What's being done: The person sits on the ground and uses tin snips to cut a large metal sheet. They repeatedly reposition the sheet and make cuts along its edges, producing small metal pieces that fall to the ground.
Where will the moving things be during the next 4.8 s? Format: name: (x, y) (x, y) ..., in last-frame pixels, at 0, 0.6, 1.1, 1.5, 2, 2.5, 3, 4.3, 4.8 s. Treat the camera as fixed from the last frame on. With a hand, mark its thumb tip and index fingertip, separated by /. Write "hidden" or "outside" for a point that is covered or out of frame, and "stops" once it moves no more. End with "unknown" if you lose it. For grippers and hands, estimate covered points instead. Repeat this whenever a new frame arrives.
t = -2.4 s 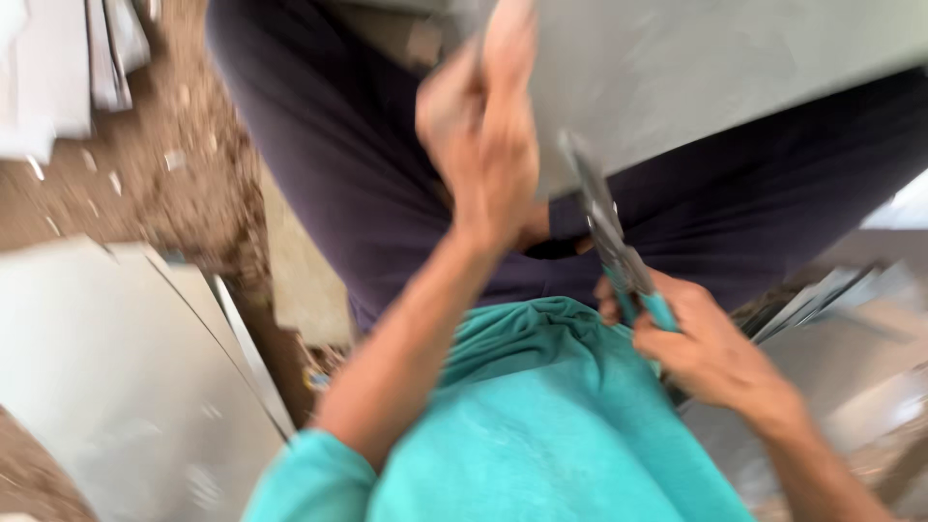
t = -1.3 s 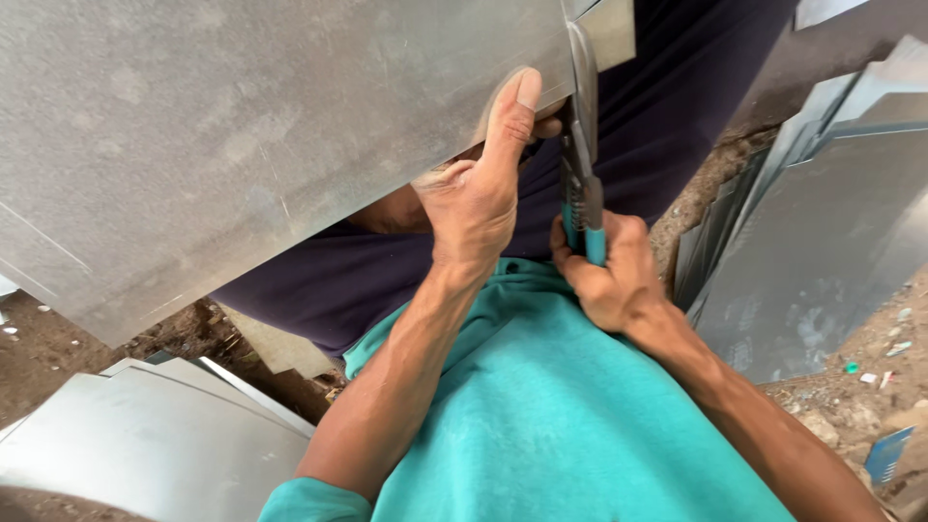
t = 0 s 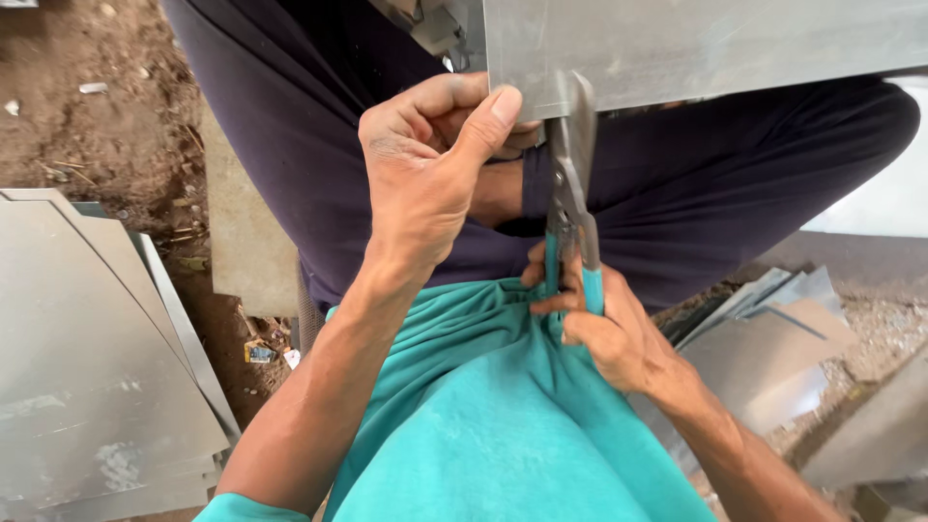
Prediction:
tin snips with teal handles: (571, 203) (572, 205) (668, 241) (658, 183) (663, 175) (680, 207) (602, 214) (584, 180) (652, 186)
large metal sheet: (696, 46) (684, 61) outside (430, 11) (454, 9) outside (501, 13) (669, 32) (444, 21)
left hand: (500, 104)/(507, 96) (511, 118)/(514, 115) (650, 91)/(647, 101) (657, 102)/(647, 84) (677, 110)/(671, 92) (713, 128)/(694, 109) (261, 21)/(288, 14) outside (659, 96)/(659, 92)
right hand: (573, 327)/(533, 259) (568, 306)/(556, 307) (638, 333)/(612, 281) (627, 287)/(606, 223) (628, 257)/(616, 253) (647, 284)/(640, 274) (604, 304)/(590, 304) (602, 271)/(586, 265) (621, 290)/(598, 234)

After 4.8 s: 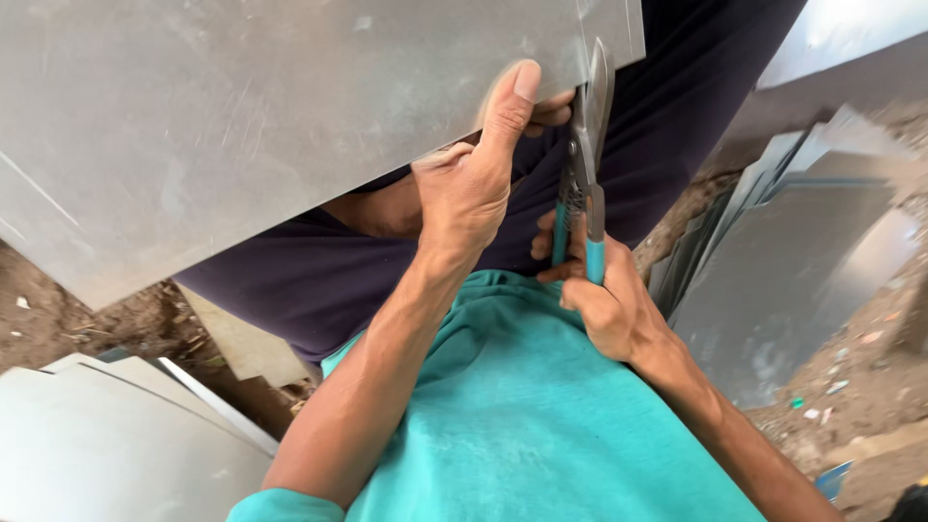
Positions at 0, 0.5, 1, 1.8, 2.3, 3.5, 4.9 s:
tin snips with teal handles: (584, 167) (594, 159) (620, 179) (440, 200) (428, 173) (583, 138) hidden
large metal sheet: (276, 109) (278, 119) (268, 63) outside outside (238, 83) (513, 62)
left hand: (524, 92)/(539, 77) (529, 106)/(537, 85) (552, 70)/(530, 49) (282, 157)/(289, 138) (296, 162)/(299, 147) (541, 67)/(539, 46) (621, 244)/(604, 223)
right hand: (577, 289)/(547, 231) (574, 265)/(560, 256) (602, 261)/(596, 255) (478, 317)/(438, 265) (466, 284)/(445, 269) (571, 260)/(548, 205) (547, 240)/(533, 231)

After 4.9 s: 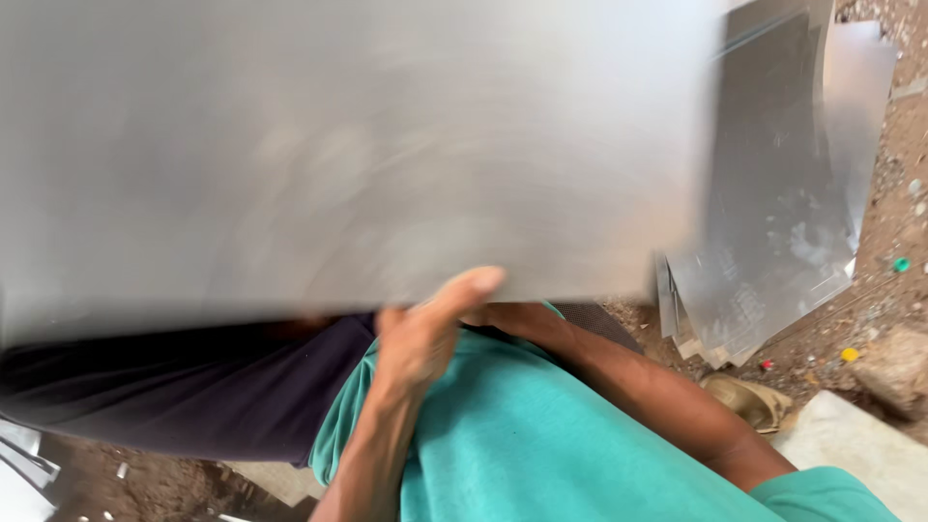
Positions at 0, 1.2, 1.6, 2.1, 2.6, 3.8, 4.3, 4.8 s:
tin snips with teal handles: hidden (420, 223) (359, 248) (305, 305) (277, 280) (459, 221) (435, 205) (433, 197)
large metal sheet: (355, 157) (702, 135) stops
large metal sheet: hidden (121, 133) (83, 185) (67, 233) (89, 236) (144, 256) (156, 264) (159, 264)
left hand: (483, 279)/(472, 261) (70, 332)/(64, 334) (111, 341)/(136, 321) (127, 338)/(130, 316) (134, 334)/(140, 310) (311, 206)/(323, 193) (357, 176)/(364, 156) (359, 172)/(364, 154)
right hand: (443, 294)/(434, 289) (471, 288)/(458, 280) (435, 322)/(407, 300) (357, 393)/(329, 342) (343, 374)/(312, 321) (480, 329)/(447, 279) (461, 310)/(437, 269) (456, 298)/(452, 295)

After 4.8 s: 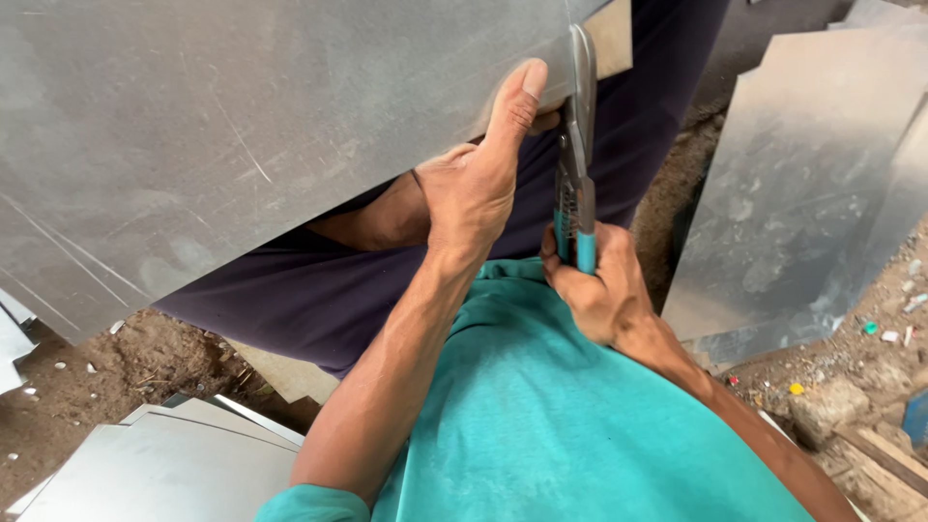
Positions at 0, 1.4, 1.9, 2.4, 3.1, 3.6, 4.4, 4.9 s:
tin snips with teal handles: (577, 160) (503, 201) (509, 194) (567, 233) (628, 166) (606, 162) (623, 188) (541, 191)
large metal sheet: (261, 123) (495, 41) (453, 75) (391, 82) (311, 68) (296, 31) outside outside
small square metal offcut: hidden hidden hidden hidden (676, 36) (573, 77) (608, 64) (608, 64)
left hand: (527, 103)/(526, 83) (364, 161)/(379, 152) (366, 194)/(378, 182) (350, 122)/(391, 191) (592, 98)/(588, 78) (520, 62)/(487, 48) (368, 74)/(403, 26) (342, 162)/(349, 132)
right hand: (562, 275)/(553, 269) (542, 320)/(497, 258) (550, 298)/(532, 293) (615, 323)/(580, 295) (614, 285)/(587, 235) (669, 226)/(672, 213) (627, 272)/(618, 267) (586, 306)/(535, 254)

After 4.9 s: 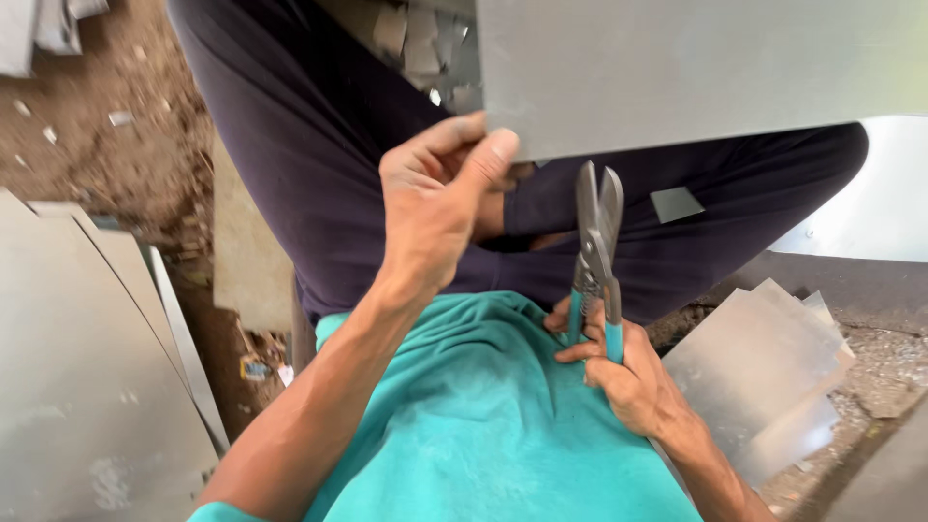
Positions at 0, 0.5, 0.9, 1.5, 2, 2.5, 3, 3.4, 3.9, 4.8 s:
tin snips with teal handles: (596, 261) (564, 222) (575, 235) (662, 251) (668, 214) (671, 225) (628, 246) (587, 251) (561, 222) (662, 262)
large metal sheet: (696, 70) (662, 95) (675, 106) (424, 67) (420, 70) (453, 54) (475, 67) (653, 95) (658, 103) (541, 30)
left hand: (508, 147)/(517, 129) (504, 141)/(510, 135) (526, 98)/(516, 132) (658, 145)/(651, 137) (662, 151)/(660, 136) (724, 113)/(696, 104) (507, 87)/(503, 74) (502, 137)/(519, 142) (498, 147)/(508, 142) (679, 126)/(664, 138)
right hand: (595, 370)/(559, 310) (572, 336)/(537, 275) (581, 318)/(569, 318) (634, 340)/(611, 279) (637, 308)/(619, 259) (682, 290)/(682, 282) (627, 322)/(620, 314) (591, 354)/(559, 310) (567, 331)/(536, 280) (627, 352)/(607, 294)

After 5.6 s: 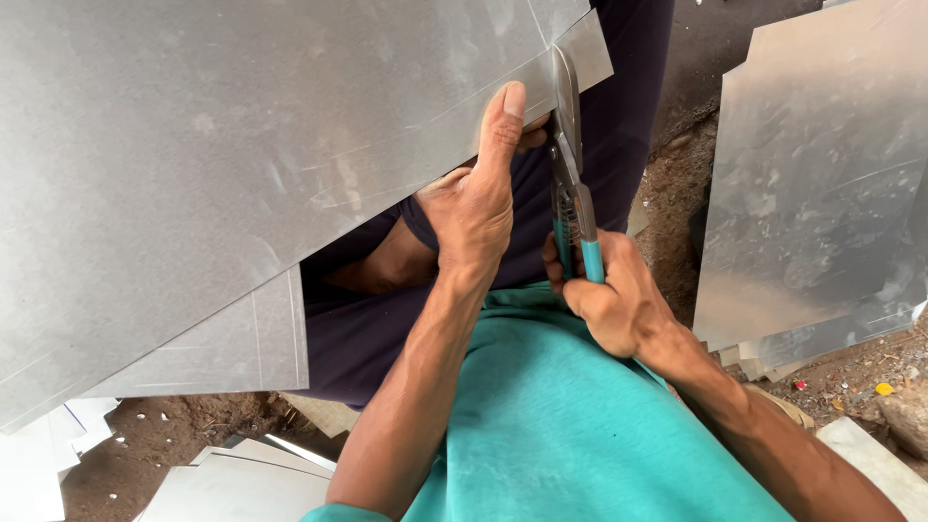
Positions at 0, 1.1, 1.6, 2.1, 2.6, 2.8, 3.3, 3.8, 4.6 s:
tin snips with teal handles: (571, 174) hidden (484, 183) (657, 292) (779, 300) (824, 234) (514, 212) (388, 288) (353, 283)
large metal sheet: (246, 138) (408, 69) outside (848, 264) stops
large metal sheet: (232, 348) (232, 348) (232, 348) (232, 348) (232, 348) (232, 348) (7, 323) outside (23, 346)
left hand: (513, 116)/(511, 102) (600, 247)/(579, 222) (806, 503)/(798, 427) (535, 377)/(541, 318) (512, 328)/(503, 241) (300, 396)/(331, 235) (232, 359)/(223, 313) (177, 368)/(177, 332) (160, 369)/(183, 359)
right hand: (572, 291)/(553, 269) (509, 273)/(501, 265) (517, 274)/(506, 262) (687, 369)/(679, 346) (763, 332)/(752, 323) (760, 301)/(760, 290) (505, 309)/(480, 297) (463, 379)/(427, 328) (415, 353)/(404, 336)

